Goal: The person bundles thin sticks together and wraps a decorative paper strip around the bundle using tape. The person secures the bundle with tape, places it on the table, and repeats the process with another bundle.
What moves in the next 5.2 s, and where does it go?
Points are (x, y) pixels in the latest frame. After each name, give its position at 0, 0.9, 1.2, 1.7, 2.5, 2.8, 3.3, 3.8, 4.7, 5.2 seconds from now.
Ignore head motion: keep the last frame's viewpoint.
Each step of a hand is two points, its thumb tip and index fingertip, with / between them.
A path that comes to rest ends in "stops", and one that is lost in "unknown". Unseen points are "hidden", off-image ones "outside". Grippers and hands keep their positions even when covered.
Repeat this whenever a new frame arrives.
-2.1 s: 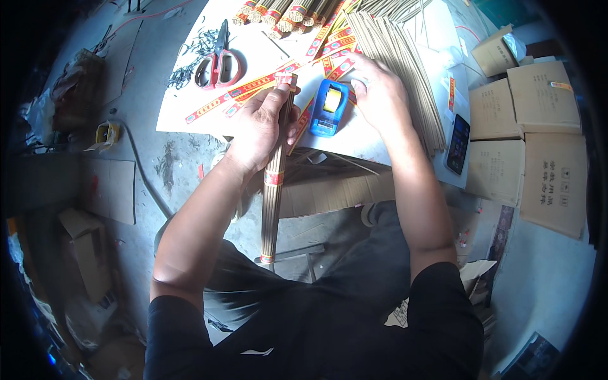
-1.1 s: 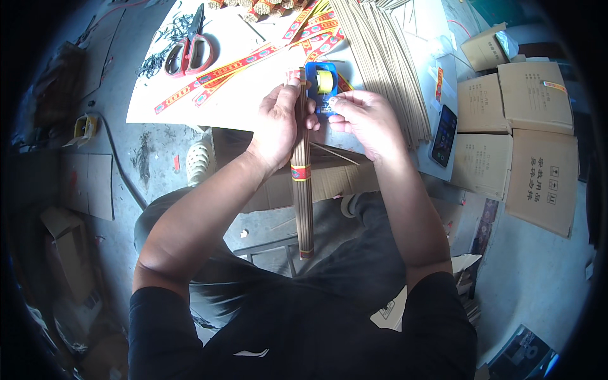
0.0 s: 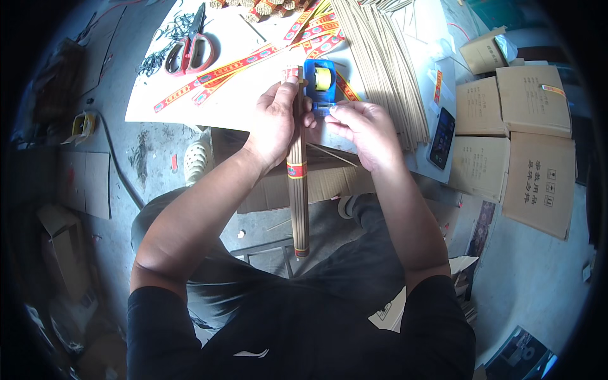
stick bundle with red paper bands: (297, 169) (296, 169) (297, 168) (296, 169) (312, 162) (317, 149) (321, 143) (317, 142) (318, 142) (310, 143)
left hand: (292, 76)/(306, 87) (293, 76)/(306, 91) (294, 77)/(306, 91) (294, 76)/(307, 88) (340, 97)/(354, 82) (349, 107)/(350, 93) (351, 111)/(342, 91) (346, 106)/(343, 85) (350, 114)/(336, 84) (344, 109)/(333, 93)
right hand: (334, 106)/(329, 109) (329, 113)/(326, 119) (329, 113)/(327, 118) (326, 113)/(326, 120) (375, 111)/(358, 105) (374, 105)/(360, 99) (371, 103)/(361, 101) (365, 104)/(352, 101) (366, 101)/(362, 109) (357, 97)/(355, 91)

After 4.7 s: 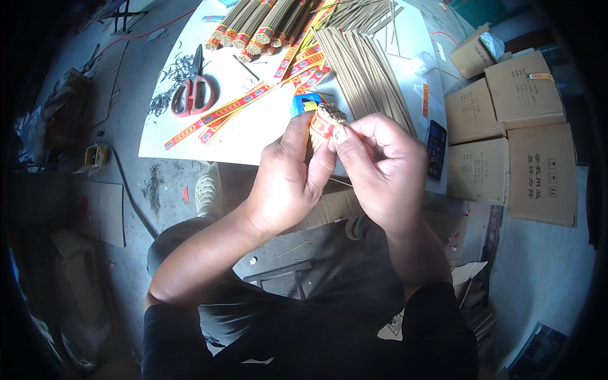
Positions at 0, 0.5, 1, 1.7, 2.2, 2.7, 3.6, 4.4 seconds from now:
stick bundle with red paper bands: (306, 171) (301, 172) (285, 189) (291, 186) (287, 189) (271, 191) (284, 62) (341, 137)
left hand: (332, 143)/(318, 118) (327, 139)/(318, 125) (311, 123)/(325, 132) (299, 123)/(325, 140) (302, 128)/(321, 149) (232, 84)/(275, 91) (186, 106)/(206, 126) (329, 196)/(315, 188)
right hand: (342, 130)/(341, 137) (336, 127)/(336, 121) (326, 130)/(317, 105) (338, 117)/(326, 119) (332, 116)/(316, 117) (331, 115)/(326, 94) (228, 60)/(240, 30) (382, 70)/(383, 79)

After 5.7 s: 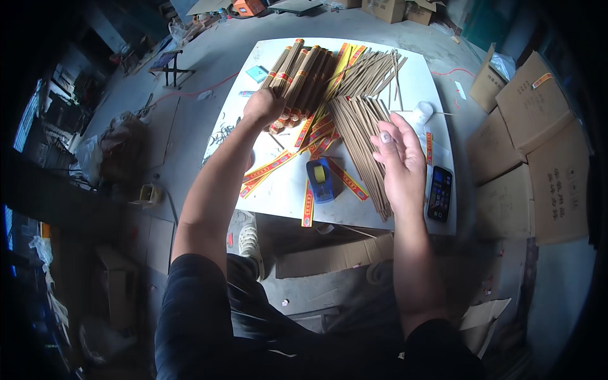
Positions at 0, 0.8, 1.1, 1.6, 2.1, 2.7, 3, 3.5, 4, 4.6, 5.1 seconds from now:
stick bundle with red paper bands: (280, 70) (269, 89) stops
blue tape dispenser: (320, 180) (320, 180) (321, 180) (332, 186) (318, 188) stops
red and yellow paper strips: (266, 169) (266, 169) (266, 169) (266, 169) (266, 169) (266, 169) (266, 169) (266, 169) (266, 169) (236, 185) (224, 195)
red and yellow paper strip: (310, 190) (310, 190) (312, 181) (304, 181) (304, 164) (307, 166) (307, 166) (307, 166) (307, 166) (307, 166) (308, 177)
left hand: (281, 100)/(272, 103) (305, 111)/(293, 88) (308, 193)/(299, 177) (303, 199)/(301, 180) (291, 199)/(287, 180) (285, 195)/(285, 181) (288, 193)/(286, 180) (286, 199)/(283, 188) (278, 194)/(276, 184) (250, 185)/(250, 183) (241, 186)/(235, 179)
right hand: (382, 132)/(388, 116) (331, 182)/(342, 163) (316, 200)/(336, 162) (332, 202)/(351, 168) (315, 204)/(335, 175) (351, 196)/(357, 190) (350, 185)/(356, 176) (348, 191)/(357, 182) (353, 176)/(361, 170) (327, 180)/(327, 170) (273, 218)/(274, 224)

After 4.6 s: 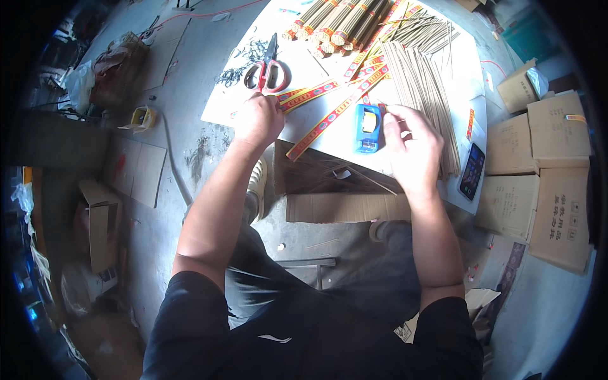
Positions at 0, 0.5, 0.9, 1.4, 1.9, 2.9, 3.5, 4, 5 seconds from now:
red and yellow paper strips: (296, 96) (287, 103) (296, 101) (310, 99) (316, 119) (323, 126) (325, 131) stops
red and yellow paper strip: (334, 114) (336, 114) (338, 115) (338, 113) (336, 117) (338, 121) (337, 123) (333, 128) (337, 124)
left hand: (276, 109)/(274, 107) (264, 109)/(255, 100) (285, 108)/(270, 100) (285, 114)/(279, 113) (292, 135)/(281, 139) (304, 149)/(305, 158) (308, 160)/(309, 167) (303, 158)/(310, 165) (306, 168)/(308, 166)
right hand: (387, 121)/(388, 110) (300, 151)/(299, 158) (306, 151)/(305, 156) (306, 152)/(308, 158) (311, 154)/(310, 159) (319, 145)/(316, 153) (314, 153)/(314, 162) (315, 152)/(315, 164) (315, 153)/(316, 159)

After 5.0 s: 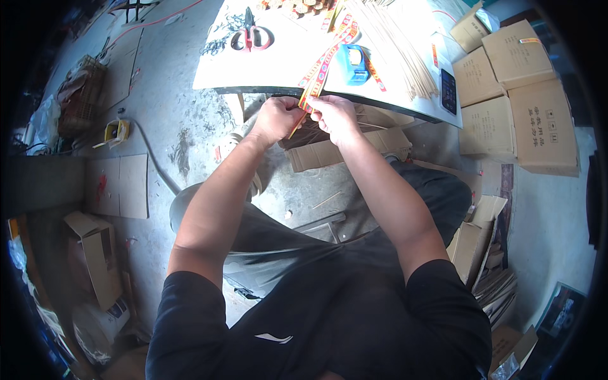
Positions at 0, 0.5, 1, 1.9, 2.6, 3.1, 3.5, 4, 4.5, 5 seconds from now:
red and yellow paper strip: (323, 68) (323, 67) (324, 64) (319, 78) (319, 76) (312, 74) (309, 79) (312, 72) (313, 71) (326, 66)
left hand: (304, 111)/(304, 111) (299, 112)/(296, 112) (300, 109)/(300, 117) (303, 104)/(313, 111) (312, 108)/(321, 114) (307, 107)/(312, 111) (302, 104)/(307, 114) (301, 101)/(307, 112) (300, 103)/(306, 114) (308, 99)/(317, 110)
right hand: (309, 97)/(310, 104) (309, 99)/(310, 107) (310, 100)/(310, 104) (301, 127)/(305, 132) (300, 132)/(301, 134) (322, 79)/(323, 82) (304, 60)/(317, 66) (310, 60)/(320, 60) (313, 51)/(321, 53) (337, 43)/(338, 47)

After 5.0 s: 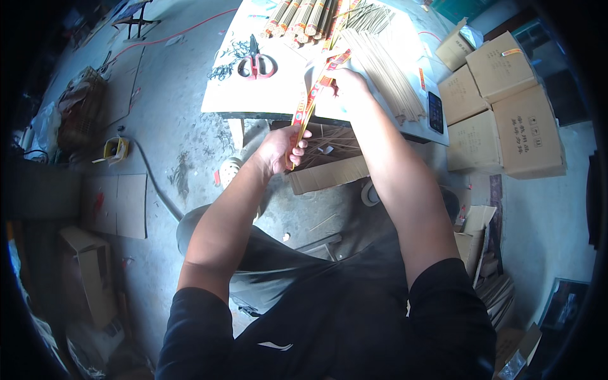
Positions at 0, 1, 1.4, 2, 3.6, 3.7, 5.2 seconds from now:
red and yellow paper strips: (310, 101) (299, 108) (299, 112) (302, 110) (332, 72) (328, 52) (328, 24)
red and yellow paper strip: (315, 95) (309, 107) (302, 110) (304, 109) (332, 72) (328, 52) (328, 24)
left hand: (300, 126)/(309, 137) (294, 134)/(305, 141) (290, 129)/(305, 140) (287, 125)/(301, 140) (307, 130)/(307, 142) (315, 101)/(315, 107) (330, 76)/(324, 73)
right hand: (325, 73)/(325, 76) (301, 122)/(300, 126) (292, 125)/(292, 131) (289, 132)/(291, 134) (356, 3)/(341, 17) outside outside

